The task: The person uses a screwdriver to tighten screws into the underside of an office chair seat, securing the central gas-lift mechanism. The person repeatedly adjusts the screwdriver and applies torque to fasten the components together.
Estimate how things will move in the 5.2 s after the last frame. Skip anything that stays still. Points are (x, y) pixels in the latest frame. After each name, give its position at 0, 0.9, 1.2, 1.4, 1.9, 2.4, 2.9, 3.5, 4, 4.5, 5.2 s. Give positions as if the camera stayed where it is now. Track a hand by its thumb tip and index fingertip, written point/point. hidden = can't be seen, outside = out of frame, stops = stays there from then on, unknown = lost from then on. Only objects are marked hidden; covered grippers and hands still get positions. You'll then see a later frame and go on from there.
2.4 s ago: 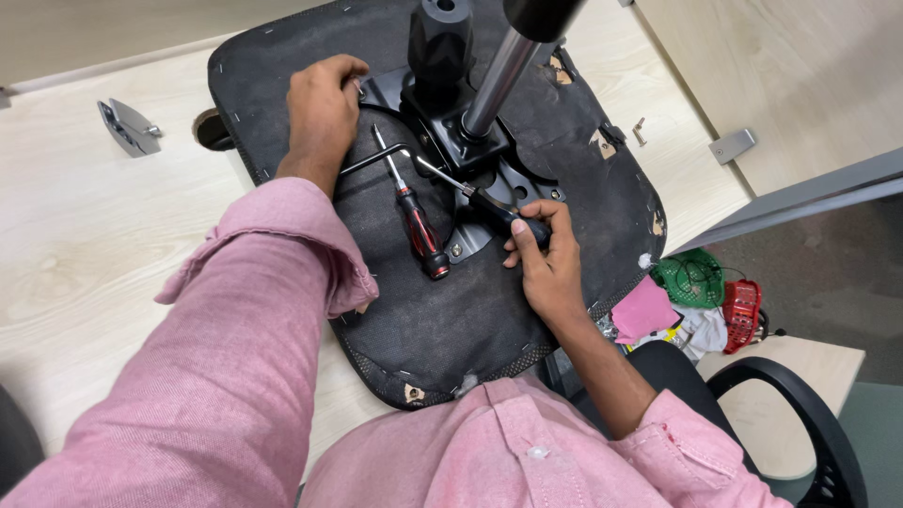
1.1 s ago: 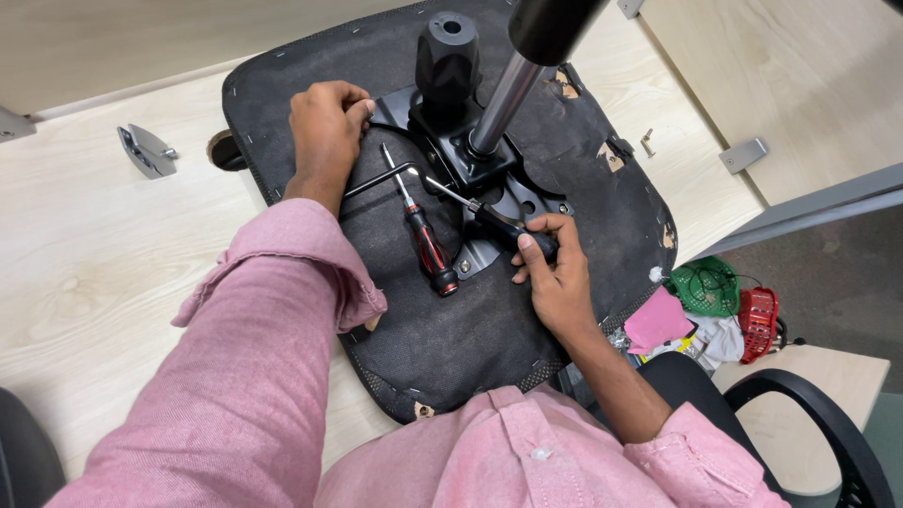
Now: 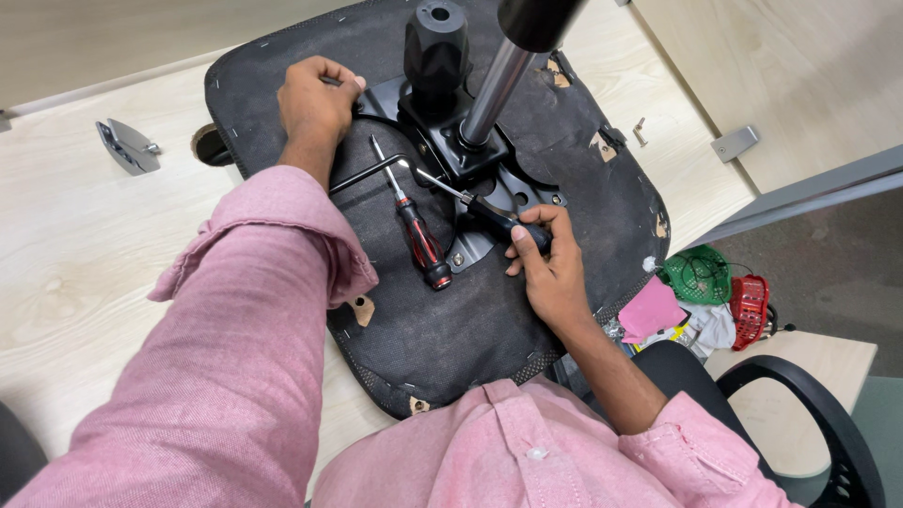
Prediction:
red and black screwdriver: (413, 224) (413, 224) (413, 224) (413, 224) (413, 224) (413, 224) (412, 216) (407, 100) (392, 88) (391, 99) (364, 51)
black flathead screwdriver: (483, 209) (483, 209) (481, 209) (482, 210) (481, 216) (461, 218) stops
left hand: (359, 83)/(349, 86) (367, 100)/(351, 96) (366, 99)/(348, 94) (362, 106)/(349, 84) (368, 95)/(347, 104) (365, 96)/(360, 96) (364, 109)/(356, 97) (363, 111)/(361, 95) (362, 110)/(359, 94) (364, 109)/(362, 93) (364, 101)/(358, 87)
right hand: (517, 228)/(521, 217) (517, 228)/(523, 216) (517, 228)/(522, 216) (516, 228)/(520, 218) (504, 245)/(525, 232) (447, 291)/(454, 247) (438, 272)/(432, 239) (444, 122)/(472, 56) (401, 109)/(408, 46) (404, 121)/(406, 66) (354, 55)/outside

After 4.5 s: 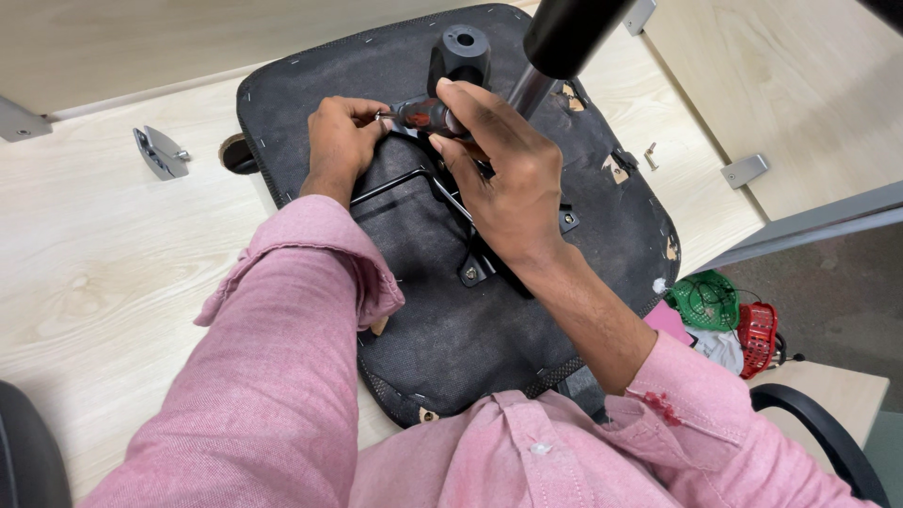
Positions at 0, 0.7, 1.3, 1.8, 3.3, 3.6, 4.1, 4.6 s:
red and black screwdriver: (420, 116) (397, 70) (387, 44) (371, 43) (292, 33) (308, 53) (360, 63) (360, 43)
left hand: (387, 123)/(386, 108) (389, 116)/(383, 102) (388, 108)/(383, 98) (381, 118)/(376, 113) (388, 116)/(377, 99) (378, 99)/(368, 79) (383, 105)/(377, 112) (386, 119)/(379, 117)
right hand: (436, 137)/(443, 86) (393, 75)/(389, 6) (383, 37)/outside (375, 53)/outside (276, 36)/outside (290, 60)/(247, 18) (356, 66)/(319, 13) (336, 45)/outside

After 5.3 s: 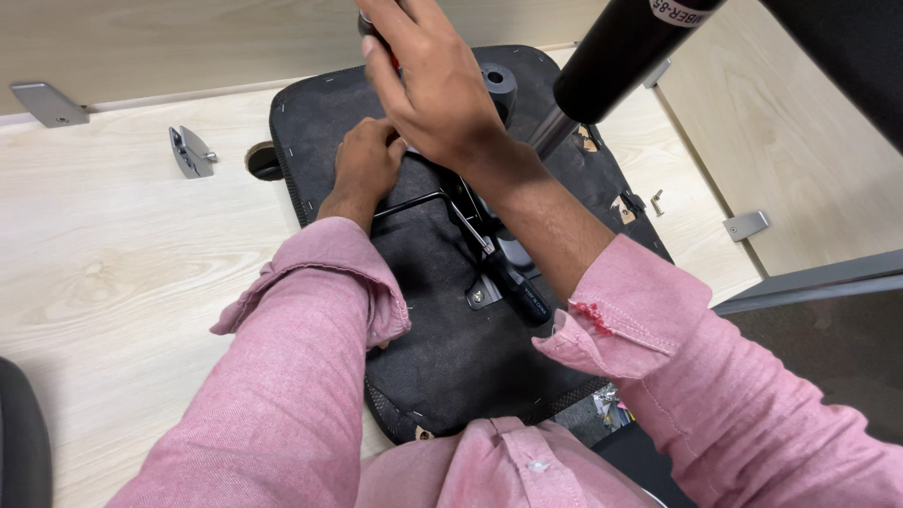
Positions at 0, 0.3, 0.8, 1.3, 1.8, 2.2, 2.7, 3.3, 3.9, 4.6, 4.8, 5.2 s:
red and black screwdriver: (384, 54) (378, 57) (379, 55) (394, 69) (382, 72) (365, 70) (315, 100) (310, 98) (321, 82) (365, 42) (374, 57) (391, 55)
left hand: (405, 138)/(401, 130) (405, 136)/(395, 133) (406, 140)/(389, 134) (391, 150)/(390, 134) (385, 147)/(395, 137) (391, 140)/(397, 126) (401, 119)/(388, 106) (392, 120)/(379, 111) (396, 130)/(384, 113) (408, 133)/(400, 124) stops
right hand: (368, 47)/outside (343, 61)/(335, 21) (344, 55)/(333, 9) (394, 33)/(403, 39) (360, 45)/(331, 5) (324, 44)/(312, 9) (324, 111)/(247, 63) (306, 116)/(256, 79) (309, 91)/(287, 50) (340, 37)/(349, 33) (341, 37)/(353, 37) (393, 22)/(383, 4)

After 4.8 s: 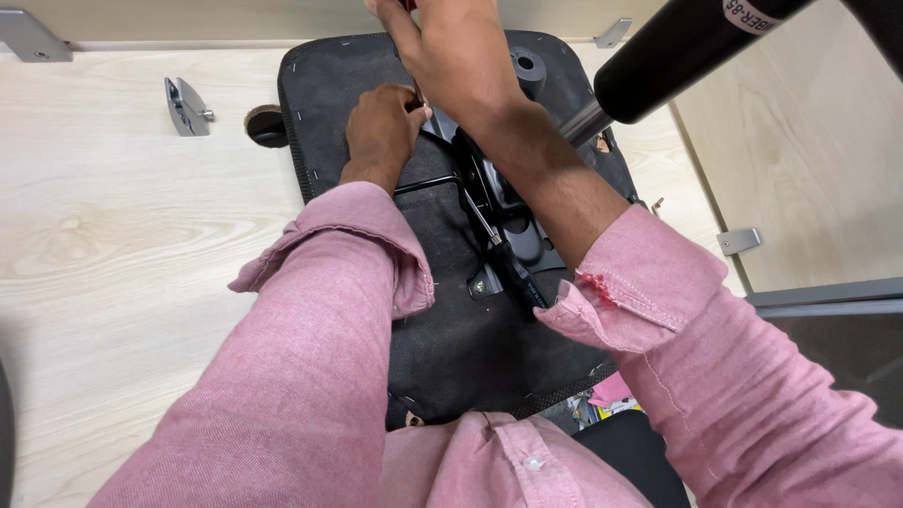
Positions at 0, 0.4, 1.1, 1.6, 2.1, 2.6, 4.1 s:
red and black screwdriver: (411, 28) (425, 29) (424, 22) (430, 28) (443, 15) (434, 13) (434, 29)
left hand: (428, 111)/(420, 105) (426, 110)/(421, 102) (424, 115)/(421, 109) (418, 116)/(417, 104) (409, 122)/(417, 101) (419, 120)/(408, 78) (424, 126)/(399, 87)
right hand: (379, 3)/(390, 4) outside outside outside outside outside outside

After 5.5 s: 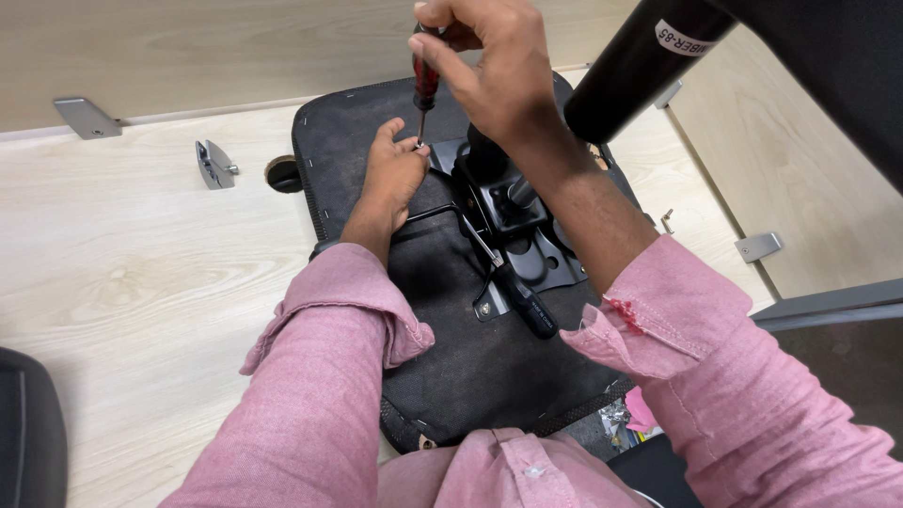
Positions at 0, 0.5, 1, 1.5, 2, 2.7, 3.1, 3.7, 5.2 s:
red and black screwdriver: (425, 82) (420, 86) (412, 90) (409, 79) (401, 82) (401, 83) (407, 87) (405, 75) (420, 81)
right hand: (412, 34)/(420, 21) (399, 40)/(402, 17) (396, 56)/(386, 23) (394, 24)/outside (382, 25)/outside (380, 29)/outside (373, 38)/(367, 3) (388, 19)/(382, 5) (418, 46)/(404, 2)

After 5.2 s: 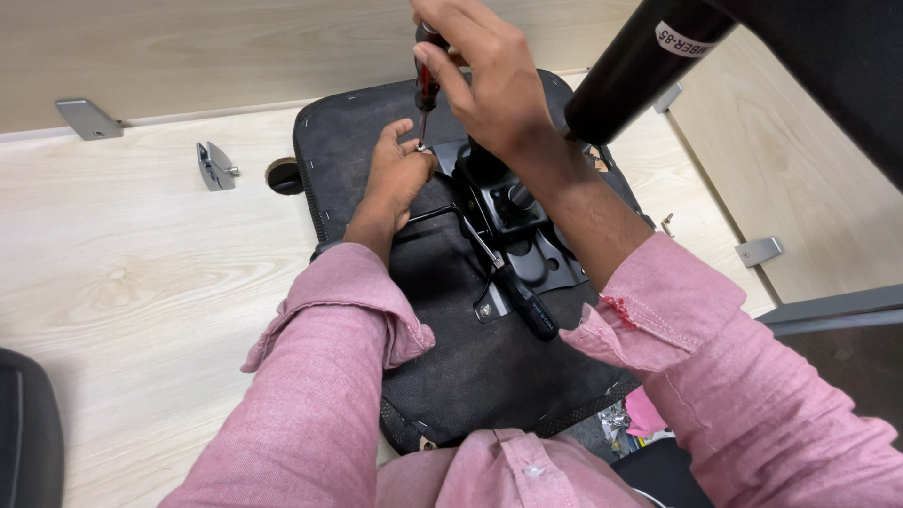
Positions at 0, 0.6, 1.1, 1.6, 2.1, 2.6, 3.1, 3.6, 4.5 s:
right hand: (424, 51)/(412, 8) (402, 33)/(390, 10) (422, 39)/(404, 5) (447, 32)/(433, 4) (434, 38)/(419, 1) (435, 36)/(422, 4) (432, 31)/outside (427, 41)/(414, 13) (435, 39)/(451, 20)

